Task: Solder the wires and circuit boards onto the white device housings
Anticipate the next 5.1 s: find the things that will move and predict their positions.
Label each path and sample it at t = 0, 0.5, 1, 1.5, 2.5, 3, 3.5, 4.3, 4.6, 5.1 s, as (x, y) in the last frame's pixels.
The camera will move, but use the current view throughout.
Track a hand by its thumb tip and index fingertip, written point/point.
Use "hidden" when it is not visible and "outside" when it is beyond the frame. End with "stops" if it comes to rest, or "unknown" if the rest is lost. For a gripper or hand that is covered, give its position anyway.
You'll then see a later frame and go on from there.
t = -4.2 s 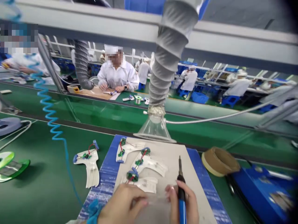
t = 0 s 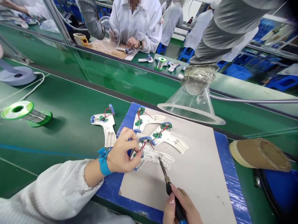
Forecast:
blue soldering iron: hidden hidden (174, 192) (173, 190) (176, 172) (173, 172) (169, 172) (173, 178) (179, 181) (177, 183)
white housing with circuit board: (151, 156) (151, 156) (151, 156) (150, 156) (153, 159) (150, 159) (147, 159) (149, 161) (151, 162) (153, 159)
left hand: (139, 148)/(137, 154) (140, 149)/(138, 155) (142, 148)/(140, 153) (143, 148)/(140, 153) (153, 144)/(158, 145) (146, 140)/(147, 146) (152, 151)/(150, 153) (163, 154)/(162, 159) (164, 156)/(164, 160) (156, 154)/(156, 159)

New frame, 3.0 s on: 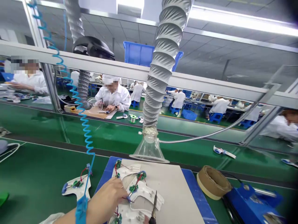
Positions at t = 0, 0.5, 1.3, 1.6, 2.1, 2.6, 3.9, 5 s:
white housing with circuit board: (127, 221) outside (125, 218) (125, 215) (128, 214) stops
left hand: (124, 197)/(125, 206) (129, 209)/(128, 215) (139, 209)/(139, 217) (140, 210)/(140, 217) (135, 213)/(136, 221) (132, 220)/outside (134, 219)/outside (135, 216)/(135, 223)

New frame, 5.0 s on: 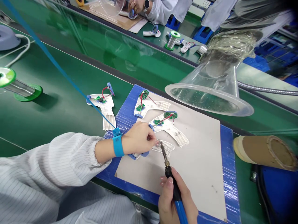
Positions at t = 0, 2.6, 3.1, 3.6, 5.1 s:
blue soldering iron: (172, 182) hidden (194, 145) (181, 154) (182, 186)
white housing with circuit board: (169, 126) (169, 126) (167, 127) (158, 137) (157, 145)
left hand: (155, 141)/(154, 146) (127, 65)/(123, 74) (148, 118)/(141, 125) (143, 123)/(147, 124) (151, 138)/(147, 141)

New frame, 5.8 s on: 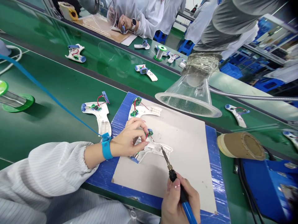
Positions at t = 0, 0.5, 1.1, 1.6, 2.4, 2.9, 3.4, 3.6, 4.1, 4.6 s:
blue soldering iron: (177, 184) (174, 181) (174, 180) (176, 182) (163, 168) (163, 169) (170, 169) (178, 180) (175, 187) (173, 184)
left hand: (147, 141)/(143, 144) (147, 141)/(145, 144) (148, 141)/(145, 144) (148, 138)/(145, 141) (146, 133)/(147, 139) (155, 141)/(154, 144) (157, 143)/(156, 147) (154, 143)/(155, 147) stops
right hand: (175, 180)/(177, 176) (171, 177)/(174, 173) (172, 177)/(173, 173) (175, 178)/(174, 173) (161, 166)/(165, 151) (161, 167)/(166, 150) (163, 162)/(167, 151) (170, 168)/(177, 160) (173, 181)/(172, 175) (171, 178)/(169, 173)

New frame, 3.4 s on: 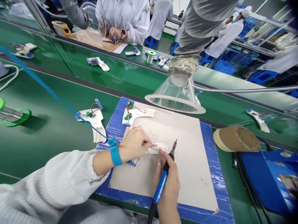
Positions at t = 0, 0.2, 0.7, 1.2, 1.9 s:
blue soldering iron: (166, 169) (173, 179) (171, 186) (168, 184) (171, 184)
right hand: (159, 162)/(163, 151) (165, 168)/(172, 159) (168, 181)/(167, 175) (166, 178)/(164, 174) (169, 179)/(167, 174)

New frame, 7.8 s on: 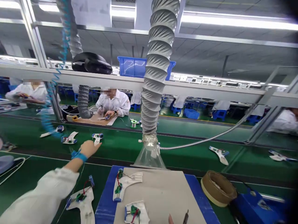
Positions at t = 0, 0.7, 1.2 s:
white housing with circuit board: (97, 138) (89, 138) (85, 139)
left hand: (104, 143)/(94, 151) (92, 142)/(85, 146) (88, 141)/(80, 146)

